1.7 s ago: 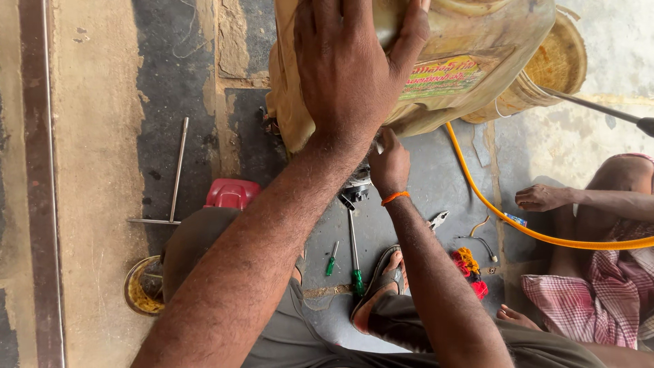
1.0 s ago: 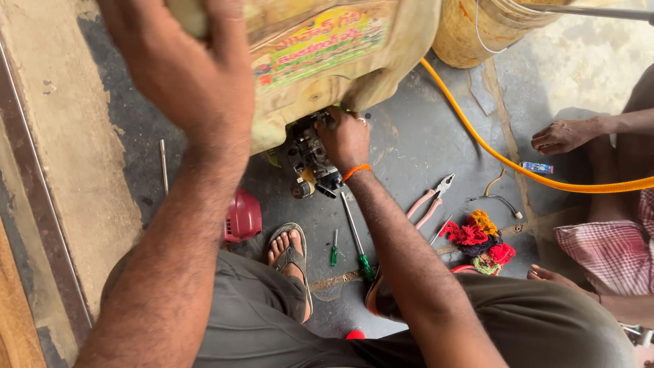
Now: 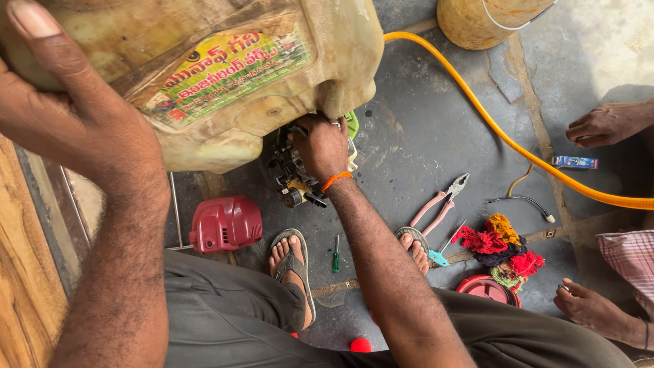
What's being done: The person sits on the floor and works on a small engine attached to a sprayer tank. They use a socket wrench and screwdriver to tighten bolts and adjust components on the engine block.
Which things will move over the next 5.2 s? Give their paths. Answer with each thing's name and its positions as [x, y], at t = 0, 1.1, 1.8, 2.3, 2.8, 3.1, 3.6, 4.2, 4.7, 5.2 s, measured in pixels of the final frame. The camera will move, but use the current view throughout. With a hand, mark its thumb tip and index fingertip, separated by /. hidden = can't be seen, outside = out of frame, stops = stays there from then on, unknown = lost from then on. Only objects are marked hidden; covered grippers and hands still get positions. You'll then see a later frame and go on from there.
long green-handled screwdriver: [356, 247] [356, 247] [360, 238] [425, 190] [402, 122] [389, 102] hidden hidden hidden [361, 121]
right hand: [291, 138]/[295, 125] [314, 143]/[326, 133] [359, 245]/[365, 238] [430, 198]/[426, 193] [426, 128]/[424, 123] [402, 108]/[397, 101] [380, 96]/[375, 83] [359, 90]/[356, 70] [376, 91]/[378, 79] [376, 125]/[393, 122]

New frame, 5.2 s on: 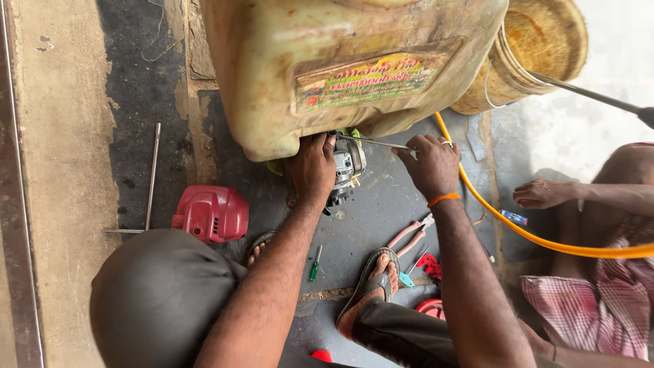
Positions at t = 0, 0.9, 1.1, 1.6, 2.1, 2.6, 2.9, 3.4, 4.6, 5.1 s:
long green-handled screwdriver: [388, 145] [382, 148] [384, 159] [354, 205] [326, 227] [369, 250] [364, 245] [356, 251] [321, 265] [321, 265]
left hand: [333, 141]/[326, 132] [340, 137]/[326, 131] [338, 136]/[327, 135] [334, 133]/[327, 133] [336, 133]/[325, 124] [336, 138]/[326, 132] [337, 138]/[329, 131] [336, 139]/[329, 127] [337, 148]/[331, 156] [309, 145]/[297, 139]
right hand: [396, 152]/[410, 153] [401, 155]/[400, 150] [397, 165]/[397, 159] [356, 194]/[351, 179] [331, 214]/[326, 201] [372, 250]/[364, 245] [361, 244]/[359, 241] [350, 252]/[352, 249] [335, 142]/[344, 130] [328, 136]/[341, 134]

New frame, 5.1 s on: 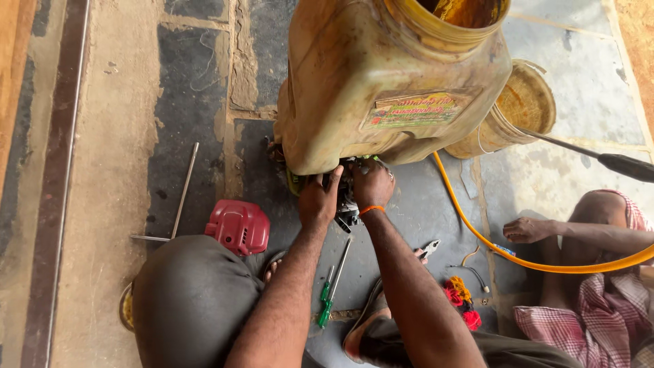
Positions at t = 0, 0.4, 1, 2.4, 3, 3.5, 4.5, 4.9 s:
short tubular metal socket wrench: hidden hidden hidden [358, 184] [333, 109] [331, 79] [333, 83] [325, 102]
left hand: [341, 168]/[325, 165] [343, 170]/[325, 174] [345, 171]/[323, 181] [343, 173]/[325, 182] [321, 80]/[335, 116] [306, 50]/[334, 75] [309, 52]/[336, 85] [294, 98]/[322, 104]
right hand: [352, 164]/[362, 164] [359, 164]/[367, 161] [360, 166]/[365, 158] [371, 178]/[372, 177] [355, 166]/[361, 165] [355, 169]/[363, 168] [353, 167]/[364, 168] [358, 164]/[363, 165]

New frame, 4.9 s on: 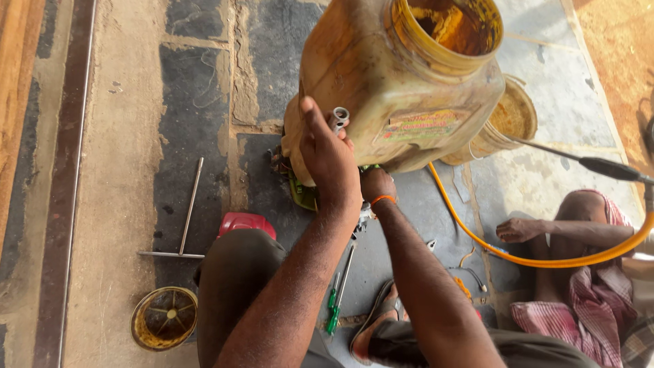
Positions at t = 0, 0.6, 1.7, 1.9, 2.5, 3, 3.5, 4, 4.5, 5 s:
short tubular metal socket wrench: [339, 119] [370, 211] hidden hidden hidden hidden hidden hidden hidden hidden
left hand: [311, 115]/[336, 120] [357, 206]/[360, 212] [344, 181]/[326, 175] [344, 180]/[326, 174] unknown
right hand: [359, 173]/[364, 174] [374, 219]/[362, 211] [360, 174]/[363, 169] [361, 175]/[362, 171] [361, 175]/[363, 171] [356, 174]/[361, 169] [358, 172]/[364, 170] [362, 176]/[365, 171] [361, 179]/[365, 170] [356, 175]/[362, 169]

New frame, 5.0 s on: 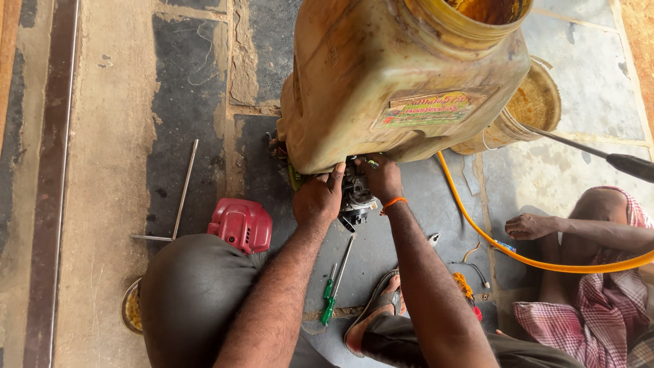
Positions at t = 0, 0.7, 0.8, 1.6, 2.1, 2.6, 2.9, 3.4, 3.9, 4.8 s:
long green-handled screwdriver: [338, 281] [338, 281] [340, 279] [433, 210] [415, 171] [405, 169] [409, 177] [408, 191] [406, 198] [400, 204]
left hand: [340, 165]/[328, 171] [360, 176]/[348, 166] [359, 172]/[349, 160] [361, 157]/[352, 154] [359, 158]/[351, 157] [358, 160]/[348, 159] [358, 160]/[346, 161] [360, 160]/[346, 164] [362, 156]/[347, 152] [362, 155]/[349, 151]
right hand: [357, 161]/[364, 156] [337, 259]/[354, 268] [325, 279]/[342, 284] [436, 223]/[433, 218] [422, 179]/[417, 174] [412, 176]/[408, 172] [415, 187]/[413, 185] [411, 201]/[411, 198] [406, 207]/[408, 206] [397, 214]/[400, 213]

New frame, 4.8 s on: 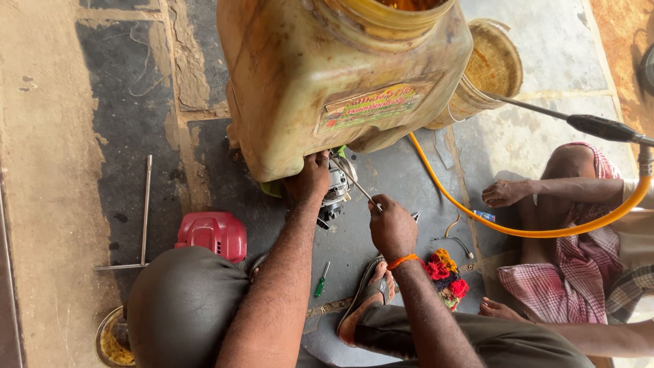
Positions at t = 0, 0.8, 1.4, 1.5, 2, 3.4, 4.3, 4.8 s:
long green-handled screwdriver: [368, 196] [360, 243] [329, 252] stops
short tubular metal socket wrench: hidden hidden hidden hidden [355, 159] [337, 253] stops
left hand: [327, 148]/[314, 145] [330, 152]/[318, 147] [318, 157]/[298, 151] [311, 158]/[290, 153] [311, 156]/[285, 154] [310, 158]/[303, 153] stops
right hand: [369, 205]/[373, 202] [353, 248]/[357, 246] [325, 158]/[334, 149] [321, 155]/[329, 149] [350, 161]/[354, 158] [329, 158]/[332, 158] [329, 164]/[332, 162] [331, 158]/[330, 156]

